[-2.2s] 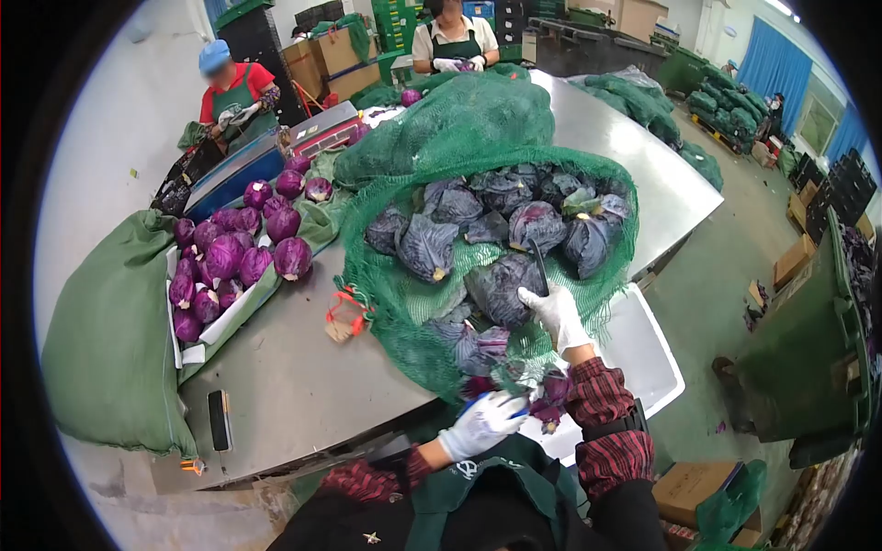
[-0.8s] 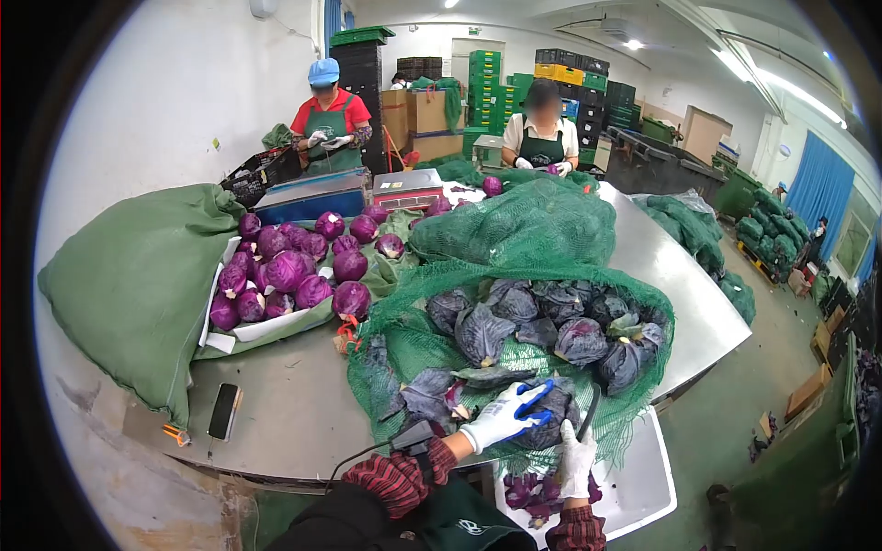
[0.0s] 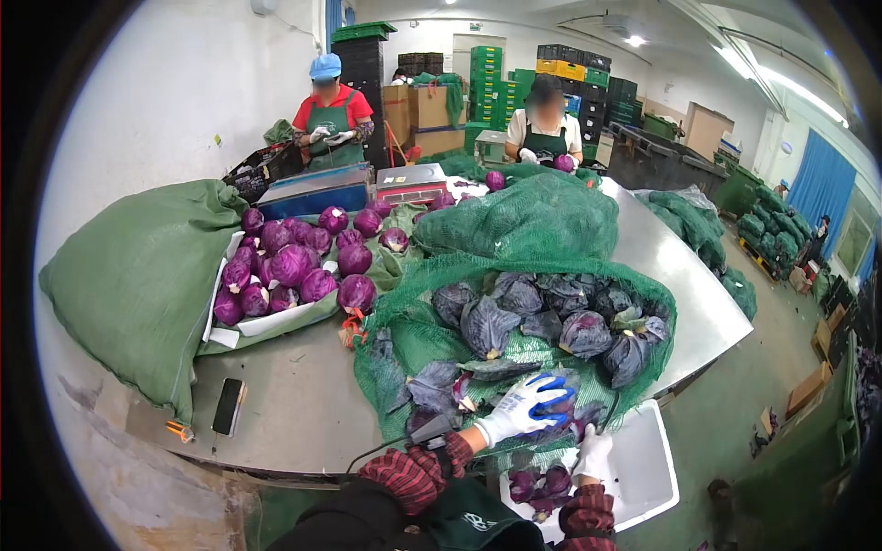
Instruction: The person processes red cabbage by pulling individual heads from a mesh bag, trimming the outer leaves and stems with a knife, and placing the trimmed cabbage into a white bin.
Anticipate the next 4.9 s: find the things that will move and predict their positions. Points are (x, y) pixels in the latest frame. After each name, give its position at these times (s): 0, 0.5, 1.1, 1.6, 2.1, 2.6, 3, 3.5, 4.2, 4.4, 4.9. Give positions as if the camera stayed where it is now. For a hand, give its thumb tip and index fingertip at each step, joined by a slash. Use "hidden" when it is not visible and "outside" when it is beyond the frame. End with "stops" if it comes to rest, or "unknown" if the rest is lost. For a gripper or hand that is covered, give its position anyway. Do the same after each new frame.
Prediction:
knife: (608, 416) (573, 418) (550, 424) (551, 420) (537, 409) (598, 396) (635, 455) (584, 447) (618, 424) (613, 432) (574, 444)
large red cabbage: (549, 409) (539, 413) (538, 410) (533, 411) (516, 407) (568, 400) (569, 403) (573, 404) (567, 409) stops
left hand: (553, 421)/(565, 389) (544, 408)/(544, 383) (545, 404)/(546, 379) (547, 410)/(547, 381) (508, 383)/(512, 371) (570, 397)/(578, 381) (572, 394)/(577, 374) (580, 386)/(583, 375) (565, 400)/(569, 382) (556, 396)/(554, 377) (564, 392)/(565, 375)
right hand: (590, 424)/(592, 428) (569, 442)/(584, 425) (544, 444)/(541, 447) (543, 438)/(541, 440) (534, 432)/(537, 430) (584, 401)/(601, 401) (627, 451)/(629, 454) (585, 456)/(584, 458) (615, 432)/(602, 443) (594, 437)/(606, 432) (575, 456)/(580, 449)

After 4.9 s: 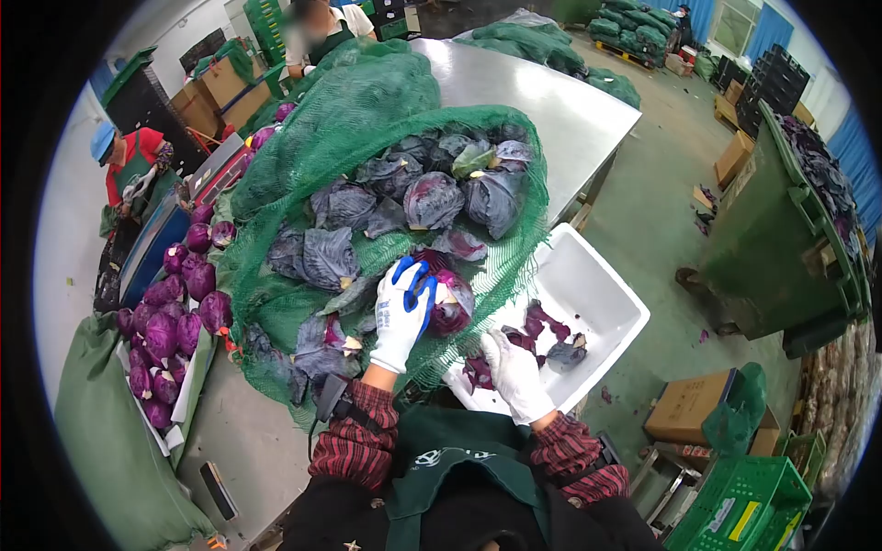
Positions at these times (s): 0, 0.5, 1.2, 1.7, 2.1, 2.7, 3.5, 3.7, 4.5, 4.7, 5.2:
knife: (478, 331) (490, 323) (491, 267) (463, 293) (486, 283) (464, 271) (482, 275) (487, 303) (481, 294) (483, 296) (488, 289)
large red cabbage: (441, 300) (447, 302) (444, 318) (437, 316) (438, 317) (440, 314) (450, 297) (457, 295) (456, 298) stops
left hand: (430, 282)/(421, 263) (436, 287)/(434, 265) (447, 314)/(435, 289) (439, 307)/(423, 281) (430, 314)/(420, 288) (447, 341)/(430, 290) (436, 272)/(439, 252) (449, 271)/(454, 256) (446, 281)/(447, 261) (448, 280)/(446, 260) (455, 285)/(451, 264)
right hand: (486, 344)/(491, 330) (491, 344)/(498, 328) (496, 274)/(500, 292) (452, 313)/(477, 292) (490, 297)/(500, 305) (479, 305)/(481, 312) (466, 307)/(474, 287) (496, 324)/(496, 316) (477, 312)/(496, 302) (480, 310)/(495, 304) (485, 306)/(492, 299)

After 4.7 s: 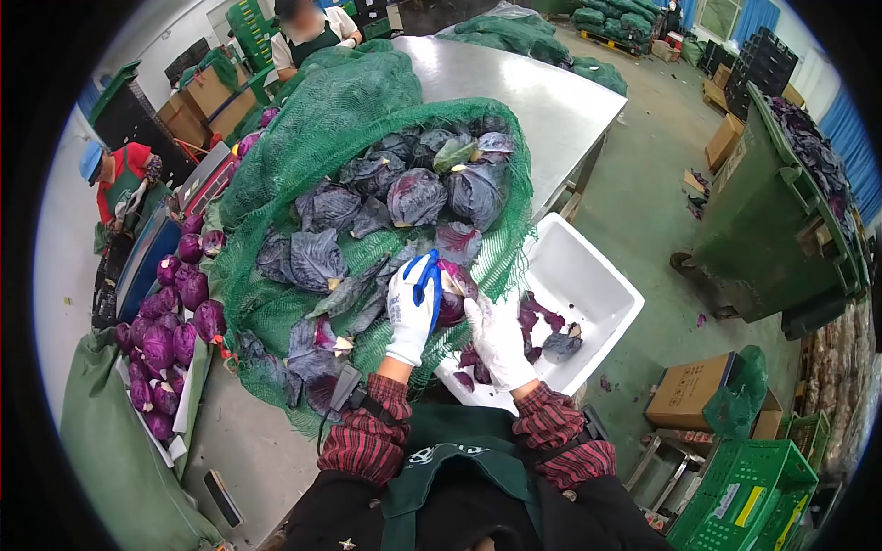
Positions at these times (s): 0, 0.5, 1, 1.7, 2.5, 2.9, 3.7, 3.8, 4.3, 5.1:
knife: (469, 289) (474, 282) (501, 264) (483, 272) (500, 269) (482, 248) (503, 291) (521, 289) (327, 338) (449, 295)
large red cabbage: (441, 293) (444, 298) (429, 304) (426, 305) (425, 313) (422, 293) (410, 296) (393, 293) (334, 307) (151, 305)
left hand: (433, 275)/(429, 256) (440, 280)/(434, 260) (418, 302)/(407, 270) (430, 301)/(405, 277) (410, 325)/(393, 293) (426, 291)/(411, 254) (376, 299)/(387, 274) (352, 299)/(385, 279) (304, 321)/(310, 294) (213, 314)/(192, 300)
right hand: (466, 304)/(482, 297) (471, 299)/(479, 292) (493, 287)/(498, 271) (477, 295)/(482, 279) (480, 286)/(479, 294) (456, 269)/(461, 280) (483, 321)/(485, 323) (501, 317)/(506, 314) (336, 353)/(340, 303) (445, 328)/(457, 316)

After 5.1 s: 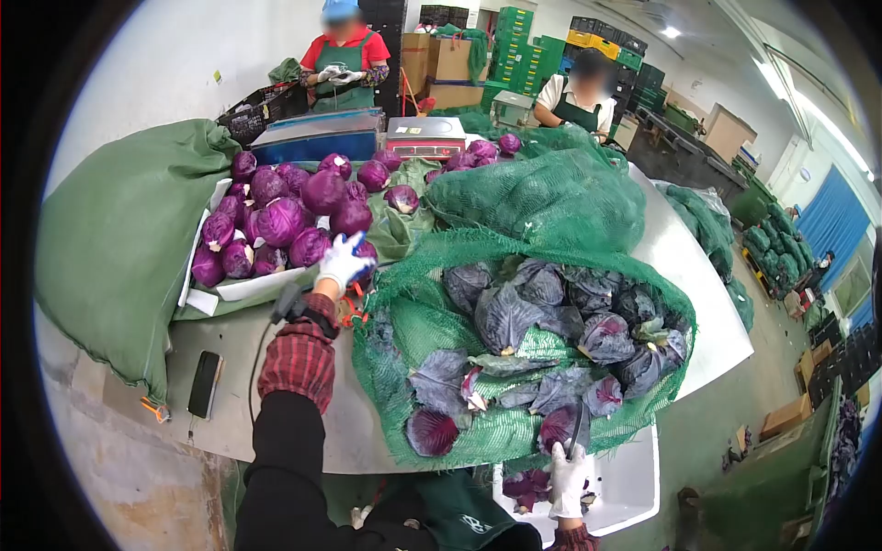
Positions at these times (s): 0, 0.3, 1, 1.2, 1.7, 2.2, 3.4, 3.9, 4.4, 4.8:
knife: (576, 427) (572, 432) (575, 425) (618, 462) (633, 407) (599, 415) (575, 440) (571, 438) (571, 430) (638, 473)
red cabbage: (506, 318) (506, 318) (513, 316) (508, 320) (591, 411) (560, 416) (558, 422) (560, 419) (547, 409) (556, 405)
left hand: (366, 259)/(356, 227) (358, 239)/(350, 224) (522, 341)/(527, 303) (518, 334)/(524, 298) (578, 446)/(602, 404) (575, 409)/(584, 393) (576, 435)/(581, 400) (576, 432)/(581, 397) (550, 400)/(558, 388) (557, 373)/(578, 383)
right hand: (555, 448)/(567, 445) (555, 451)/(558, 450) (561, 436)/(585, 428) (609, 462)/(619, 461) (614, 420)/(607, 414) (579, 433)/(586, 419) (565, 457)/(562, 460) (563, 454)/(561, 454) (558, 449)/(572, 437) (628, 483)/(626, 487)

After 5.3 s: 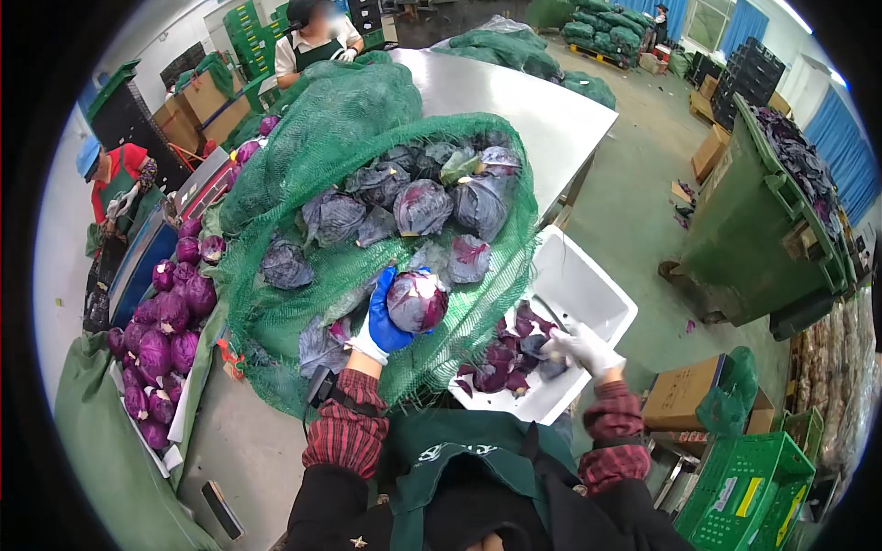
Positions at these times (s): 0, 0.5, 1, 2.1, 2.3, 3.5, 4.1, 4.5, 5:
knife: (551, 314) (470, 274) (450, 274) (451, 275) (460, 269) (459, 287) (469, 276) (460, 271) (469, 281)
red cabbage: (416, 300) (436, 305) (433, 305) (429, 302) (441, 309) stops
left hand: (385, 273)/(421, 271) (454, 317)/(431, 275) (447, 316)/(431, 272) (422, 300)/(413, 278) (438, 317)/(424, 286) (441, 310)/(425, 272) (444, 329)/(425, 278) (449, 322)/(426, 275) (447, 322)/(416, 283)
right hand: (548, 335)/(546, 343) (459, 296)/(454, 284) (452, 288)/(454, 281) (457, 302)/(456, 300) (468, 291)/(454, 310) (463, 315)/(467, 288) (466, 303)/(477, 292) (460, 301)/(464, 288) (470, 298)/(478, 283)

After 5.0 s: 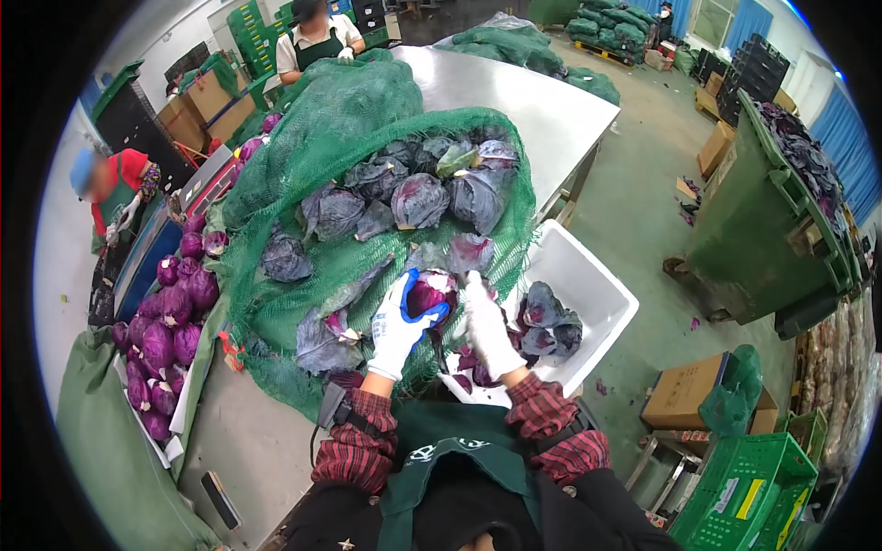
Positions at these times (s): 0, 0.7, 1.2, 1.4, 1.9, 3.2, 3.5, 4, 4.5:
knife: (464, 273) (458, 273) (486, 280) (442, 267) (478, 277) (527, 305) (510, 313) (535, 307) (432, 297)
red cabbage: (430, 298) (431, 302) (428, 312) (425, 311) (408, 297) (148, 278) hidden hidden hidden
red cabbage: (419, 201) (419, 201) (419, 201) (419, 201) (419, 201) (419, 201) (419, 201) (409, 204) (392, 298)
left hand: (441, 314)/(411, 275) (437, 329)/(421, 278) (437, 335)/(422, 283) (436, 331)/(418, 282) (398, 298)/(390, 270) (148, 283)/(157, 266) (340, 233)/(341, 216) (411, 195)/(402, 173) (387, 327)/(387, 306)
right hand: (464, 289)/(473, 275) (435, 302)/(460, 287) (466, 294)/(484, 281) (438, 301)/(445, 294) (459, 305)/(482, 278) (517, 330)/(519, 336) (501, 332)/(502, 323) (526, 335)/(528, 332) (410, 328)/(433, 274)

